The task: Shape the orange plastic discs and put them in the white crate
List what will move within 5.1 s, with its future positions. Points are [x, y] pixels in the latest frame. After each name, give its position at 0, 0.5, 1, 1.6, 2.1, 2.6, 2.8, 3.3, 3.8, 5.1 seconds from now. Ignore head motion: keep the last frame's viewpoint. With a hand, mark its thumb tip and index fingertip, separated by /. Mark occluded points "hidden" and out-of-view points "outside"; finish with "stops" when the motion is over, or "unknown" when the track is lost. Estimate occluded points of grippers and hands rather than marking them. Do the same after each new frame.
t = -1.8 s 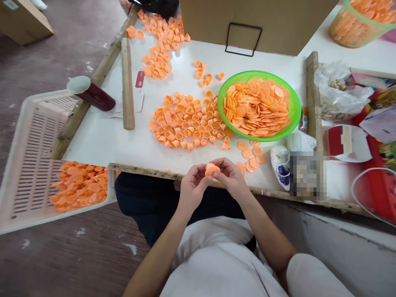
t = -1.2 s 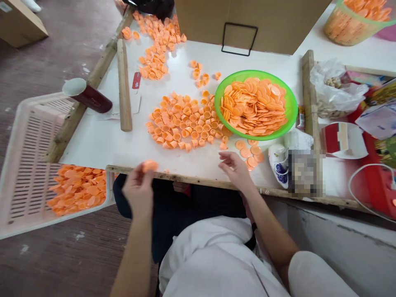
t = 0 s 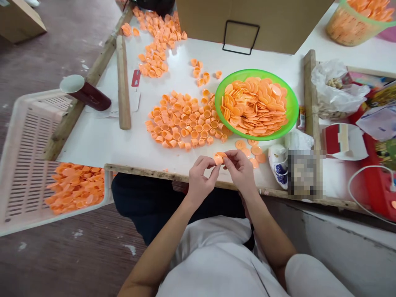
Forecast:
orange plastic disc: [221, 156] [214, 160] [213, 160] [213, 161] [210, 162] [209, 162] [209, 162] [208, 164] [211, 166] [212, 169]
small orange plastic cap: [218, 160] [211, 162] [210, 160] [212, 162] [209, 163] [207, 163] [207, 162] [205, 165] [210, 163] [210, 167]
left hand: [219, 166]/[219, 168] [214, 168]/[215, 167] [213, 166]/[213, 167] [215, 168]/[214, 167] [214, 166]/[211, 168] [211, 166]/[209, 169] [211, 165]/[208, 168] [211, 167]/[206, 169] [208, 169]/[210, 162] [211, 169]/[211, 168]
right hand: [226, 159]/[226, 156] [220, 166]/[217, 160] [217, 167]/[216, 159] [220, 164]/[218, 162] [217, 166]/[215, 163] [214, 165]/[215, 163] [214, 164]/[215, 165] [214, 167]/[214, 164] [213, 172]/[214, 163] [209, 175]/[212, 166]

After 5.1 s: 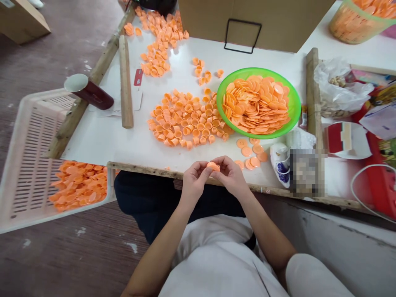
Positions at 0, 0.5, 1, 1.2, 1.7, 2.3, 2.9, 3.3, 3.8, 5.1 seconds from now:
orange plastic disc: [213, 167] [170, 164] hidden hidden hidden hidden hidden hidden hidden hidden
small orange plastic cap: [212, 165] [169, 163] hidden hidden hidden hidden hidden hidden hidden hidden
orange plastic disc: hidden hidden [241, 166] [226, 160] [222, 162] [210, 161] [208, 165] [211, 164] [210, 162] [210, 159]
small orange plastic cap: hidden hidden hidden [189, 144] [189, 146] [203, 162] [204, 162] [205, 162] [206, 160] [206, 158]
left hand: [212, 167]/[213, 166] [167, 167]/[168, 163] unknown
right hand: [211, 173]/[213, 164] [213, 167]/[216, 157] [242, 159]/[241, 149] [229, 161]/[224, 153] [220, 161]/[220, 157] [210, 161]/[214, 158] [207, 166]/[212, 162] [209, 164]/[214, 162] [208, 165]/[214, 162] [210, 160]/[208, 156]

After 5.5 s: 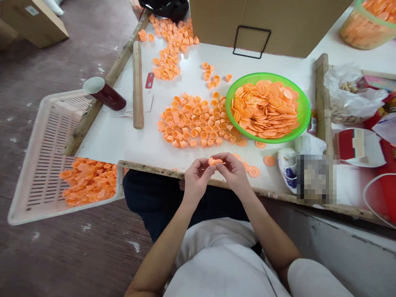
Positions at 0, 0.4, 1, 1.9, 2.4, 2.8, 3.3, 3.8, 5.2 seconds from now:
orange plastic disc: [216, 162] [216, 163] [217, 165] [216, 169] [214, 168] [208, 166] [174, 168] hidden hidden
small orange plastic cap: [212, 161] [212, 162] [214, 163] [214, 168] [211, 167] [205, 165] [173, 167] hidden hidden
orange plastic disc: [237, 157] [237, 157] [237, 157] [237, 157] [237, 157] [237, 157] [237, 159] [236, 160] [218, 167]
left hand: [214, 167]/[213, 163] [214, 167]/[213, 164] [214, 169]/[213, 165] [215, 174]/[215, 172] [212, 171]/[211, 169] [210, 174]/[204, 169] [176, 173]/[171, 170] unknown
right hand: [216, 164]/[214, 159] [215, 164]/[213, 159] [215, 167]/[214, 159] [214, 169]/[216, 168] [211, 174]/[212, 166] [214, 173]/[212, 159] [216, 168]/[217, 161] [238, 164]/[240, 154] [218, 169]/[223, 163]

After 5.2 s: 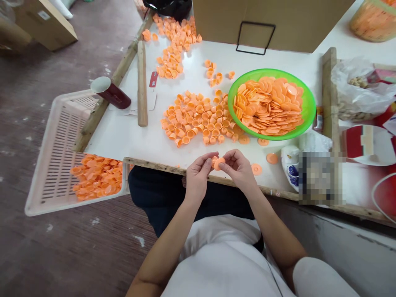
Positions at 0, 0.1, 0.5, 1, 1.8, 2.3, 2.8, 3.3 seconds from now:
orange plastic disc: [219, 163] [219, 163] [217, 163] [217, 162] [219, 161] [223, 165] [221, 173] [223, 174]
small orange plastic cap: [214, 161] [214, 161] [214, 164] [214, 162] [215, 159] [211, 163] [218, 172] [220, 174]
left hand: [211, 160]/[216, 154] [212, 159]/[216, 154] [214, 160]/[217, 155] [212, 159]/[216, 154] [218, 164]/[215, 154] [210, 168]/[210, 157] [215, 178]/[217, 166] [216, 180]/[221, 169]
right hand: [219, 165]/[225, 160] [219, 165]/[225, 160] [218, 166]/[224, 162] [218, 162]/[224, 159] [219, 165]/[226, 163] [223, 166]/[227, 162] [220, 174]/[224, 169] [222, 175]/[226, 171]

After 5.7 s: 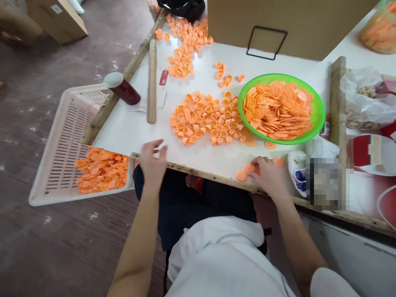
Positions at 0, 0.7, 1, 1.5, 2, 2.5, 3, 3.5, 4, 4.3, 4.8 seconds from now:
orange plastic disc: [242, 175] [215, 166] [218, 169] [216, 169] [216, 168] [216, 167] [218, 168] [216, 168] [221, 171] [220, 170] [218, 175]
small orange plastic cap: hidden [210, 162] [212, 162] [213, 165] [213, 165] [213, 164] [215, 164] [215, 166] [219, 170] [218, 169] [217, 174]
right hand: [252, 171]/[252, 166] [215, 167]/[218, 166] [218, 169]/[221, 168] [216, 172]/[221, 169] [217, 172]/[223, 167] [215, 172]/[219, 163] [216, 173]/[220, 166] [214, 173]/[219, 165] [224, 169]/[221, 166] [224, 168]/[221, 167] [223, 179]/[221, 165]

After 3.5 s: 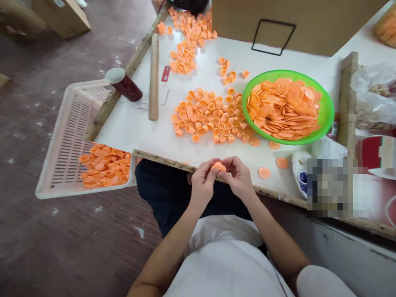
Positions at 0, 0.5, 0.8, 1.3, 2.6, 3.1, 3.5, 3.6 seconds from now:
small orange plastic cap: [217, 165] [222, 169] [221, 168] [219, 173] hidden hidden hidden hidden
orange plastic disc: [264, 172] [264, 172] [264, 172] [264, 172] [243, 176] [243, 171] [227, 164] [227, 164]
left hand: [219, 167]/[221, 161] [226, 171]/[224, 160] [225, 172]/[222, 161] [222, 181]/[220, 173] unknown
right hand: [217, 172]/[222, 164] [227, 168]/[224, 165] [226, 167]/[223, 166] [225, 179]/[223, 165] [247, 170]/[246, 168] [242, 170]/[244, 169] [228, 163]/[230, 162] [226, 164]/[229, 162]

